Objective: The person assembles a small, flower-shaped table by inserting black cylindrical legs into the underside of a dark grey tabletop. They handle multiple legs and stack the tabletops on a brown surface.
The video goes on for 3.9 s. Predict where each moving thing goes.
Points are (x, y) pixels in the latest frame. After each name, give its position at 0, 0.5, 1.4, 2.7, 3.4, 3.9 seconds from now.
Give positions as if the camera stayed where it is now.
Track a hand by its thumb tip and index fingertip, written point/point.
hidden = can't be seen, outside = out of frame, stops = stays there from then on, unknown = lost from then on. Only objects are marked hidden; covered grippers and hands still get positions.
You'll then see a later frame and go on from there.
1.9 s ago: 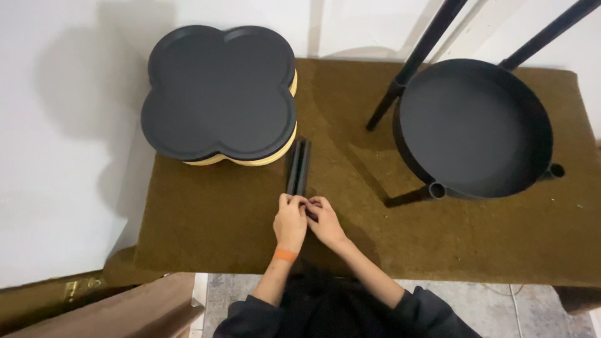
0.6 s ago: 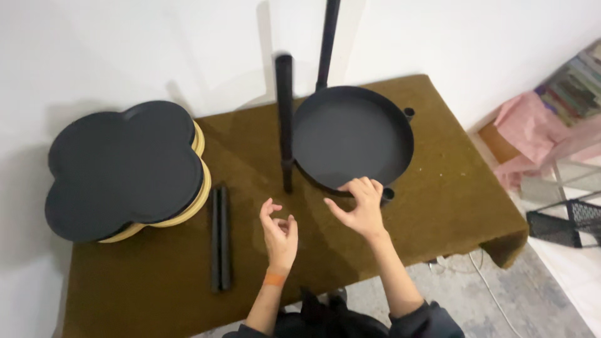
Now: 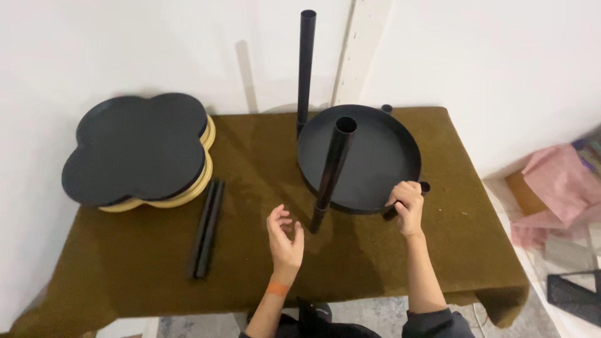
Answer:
long black tube: (335, 161) (333, 161) (322, 165) (279, 197) (256, 227) (237, 227)
long black tube: (305, 68) (297, 83) stops
short black tube: (317, 221) hidden hidden hidden (295, 152) (295, 152)
left hand: (298, 225)/(282, 206) (315, 211)/(302, 188) (330, 190)/(325, 198) (270, 211)/(282, 218) (250, 241)/(245, 235) (201, 241)/(197, 234)
right hand: (394, 204)/(391, 205) (319, 214)/(335, 188) (309, 199)/(323, 189) (288, 221)/(292, 211) (256, 243)/(260, 225) (232, 244)/(238, 227)

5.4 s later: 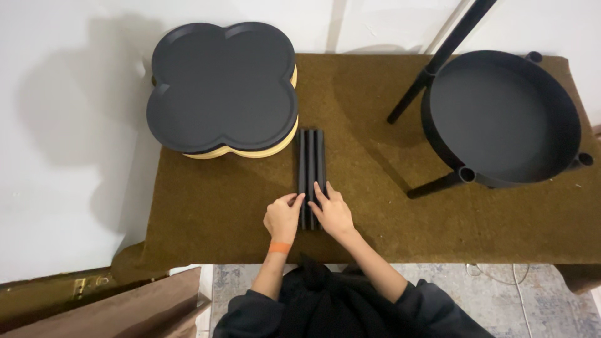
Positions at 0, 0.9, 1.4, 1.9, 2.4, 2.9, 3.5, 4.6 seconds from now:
round black tray: (501, 118) (501, 118) (501, 118) (558, 141) (547, 140) (504, 120) (501, 121) (490, 123)
long black tube: (460, 34) (460, 34) (460, 34) (538, 73) (515, 122) (486, 131) (498, 143) (432, 63)
short black tube: (405, 102) (405, 102) (405, 102) (440, 150) hidden hidden hidden hidden
short black tube: (432, 187) (432, 187) hidden hidden hidden hidden (571, 184) (572, 182)
left hand: (302, 194)/(294, 195) (310, 194)/(309, 191) (352, 186)/(352, 183) (407, 192)/(407, 188) (514, 166)/(501, 145) (511, 176)/(488, 166) (527, 167)/(515, 171) (514, 141)/(497, 154)
right hand: (311, 204)/(317, 183) (376, 168)/(396, 146) (415, 166)/(462, 138) (532, 215)/(540, 179) (600, 222)/(548, 203) (538, 175)/(534, 179) (483, 176)/(488, 172) (465, 180)/(487, 186)

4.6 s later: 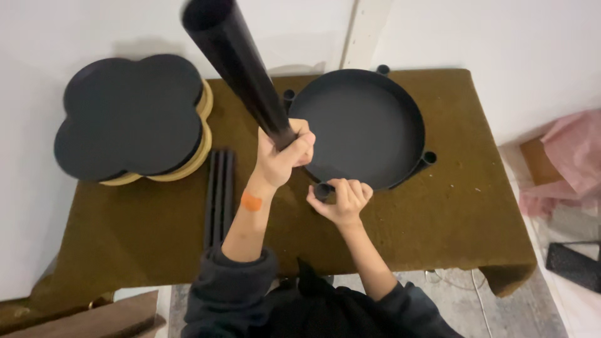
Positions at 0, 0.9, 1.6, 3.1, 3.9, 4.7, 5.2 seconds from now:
round black tray: (356, 131) (353, 126) (353, 126) (353, 126) (353, 126) (359, 135) (357, 87)
long black tube: (252, 83) (230, 201) (241, 188) (236, 202) stops
short black tube: hidden (315, 199) (315, 199) (315, 199) (315, 199) (368, 195) (412, 191)
short black tube: hidden (286, 121) (286, 121) (286, 121) (286, 121) (349, 125) (408, 129)
short black tube: (407, 177) (387, 169) hidden hidden hidden (426, 179) (465, 53)
left hand: (308, 144)/(301, 157) (242, 217)/(248, 212) (196, 218)/(198, 212) (190, 210)/(184, 200) (305, 207)/(305, 199) (378, 196)/(394, 164) (378, 138)/(371, 130)
right hand: (315, 184)/(332, 188) (256, 235)/(254, 213) (234, 211)/(249, 195) (232, 217)/(236, 213) (360, 224)/(355, 230) (386, 208)/(374, 214) (364, 229)/(351, 233)

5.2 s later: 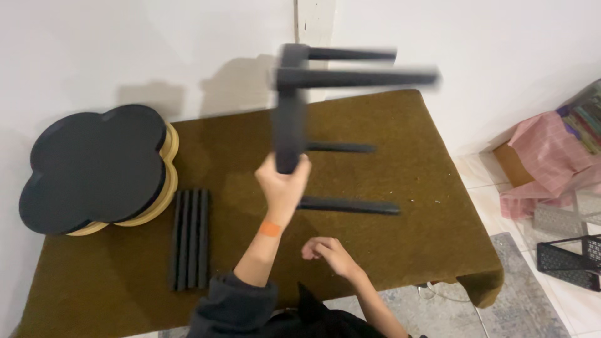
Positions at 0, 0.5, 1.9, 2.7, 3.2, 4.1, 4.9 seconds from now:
round black tray: (290, 113) (285, 182) (299, 184) (280, 197) stops
short black tube: (349, 206) (317, 206) (266, 210) (236, 225) (197, 259) (141, 254) (148, 249)
short black tube: (341, 147) (346, 137) (337, 216) stops
short black tube: (368, 78) (218, 168) (233, 147) stops
left hand: (304, 158)/(298, 151) (270, 211)/(281, 206) (266, 202)/(264, 213) (239, 226)/(229, 219) (191, 264)/(186, 255) (133, 270)/(130, 266) (134, 264)/(130, 260)
right hand: (316, 246)/(305, 252) (299, 232)/(308, 215) (263, 229)/(265, 209) (255, 238)/(259, 215) (205, 287)/(198, 265) (132, 285)/(134, 266) (139, 283)/(142, 262)

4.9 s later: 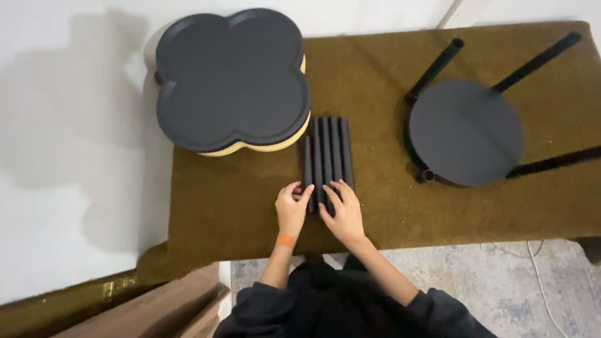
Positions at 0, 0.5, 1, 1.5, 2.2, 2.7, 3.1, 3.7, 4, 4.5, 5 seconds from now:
round black tray: (465, 132) (465, 132) (465, 132) (465, 132) (452, 150) (451, 151) (470, 154) (443, 135) stops
short black tube: (309, 174) (287, 181) stops
short black tube: (559, 161) (559, 161) (559, 161) (559, 161) (548, 182) (532, 185) (546, 144) (376, 167) (324, 180) (272, 194) (264, 180)
left hand: (311, 188)/(298, 183) (329, 185)/(316, 168) (432, 197)/(435, 189) (510, 203)/(512, 195) (564, 183)/(552, 183) (555, 183)/(536, 189) (584, 152)/(572, 156) (397, 186)/(383, 170) (349, 223)/(339, 211) (292, 236)/(278, 238) (263, 213)/(255, 215)
right hand: (323, 206)/(326, 186) (355, 201)/(357, 188) (483, 217)/(483, 218) (519, 214)/(531, 201) (508, 195)/(512, 191) (509, 200)/(516, 192) (530, 195)/(547, 184) (407, 207)/(399, 187) (357, 217)/(347, 202) (302, 241)/(289, 221) (274, 227)/(264, 209)

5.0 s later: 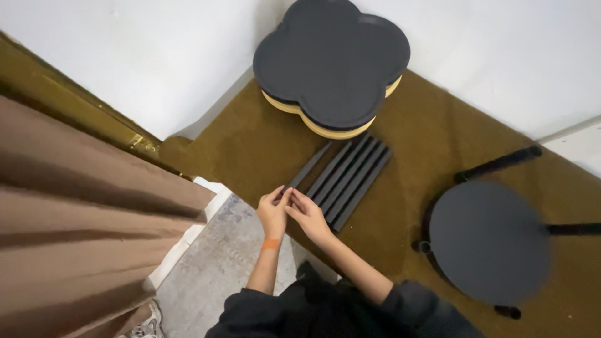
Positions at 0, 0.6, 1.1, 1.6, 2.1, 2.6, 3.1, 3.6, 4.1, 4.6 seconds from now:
round black tray: (489, 244) (489, 244) (489, 244) (489, 244) (507, 272) (517, 278) (505, 275) (499, 263) (496, 258) (495, 250)
short black tube: (306, 170) (319, 169) (315, 176) stops
short black tube: (500, 163) (500, 163) (500, 163) (500, 163) (485, 189) (449, 247) (438, 272) (446, 279) (462, 271) (421, 233)
left hand: (289, 190)/(282, 187) (297, 191)/(291, 189) (289, 190)/(281, 187) (350, 217)/(351, 211) (445, 282)/(445, 272) (479, 292)/(461, 253) (466, 292)/(453, 279) (480, 289)/(464, 293) (492, 291)/(488, 283) (452, 251)/(446, 240)
right hand: (289, 208)/(292, 189) (300, 204)/(299, 194) (312, 206)/(309, 195) (392, 242)/(400, 231) (433, 293)/(434, 280) outside (444, 306)/(486, 285) (441, 282)/(466, 260) (433, 286)/(454, 267) (442, 284)/(464, 263)

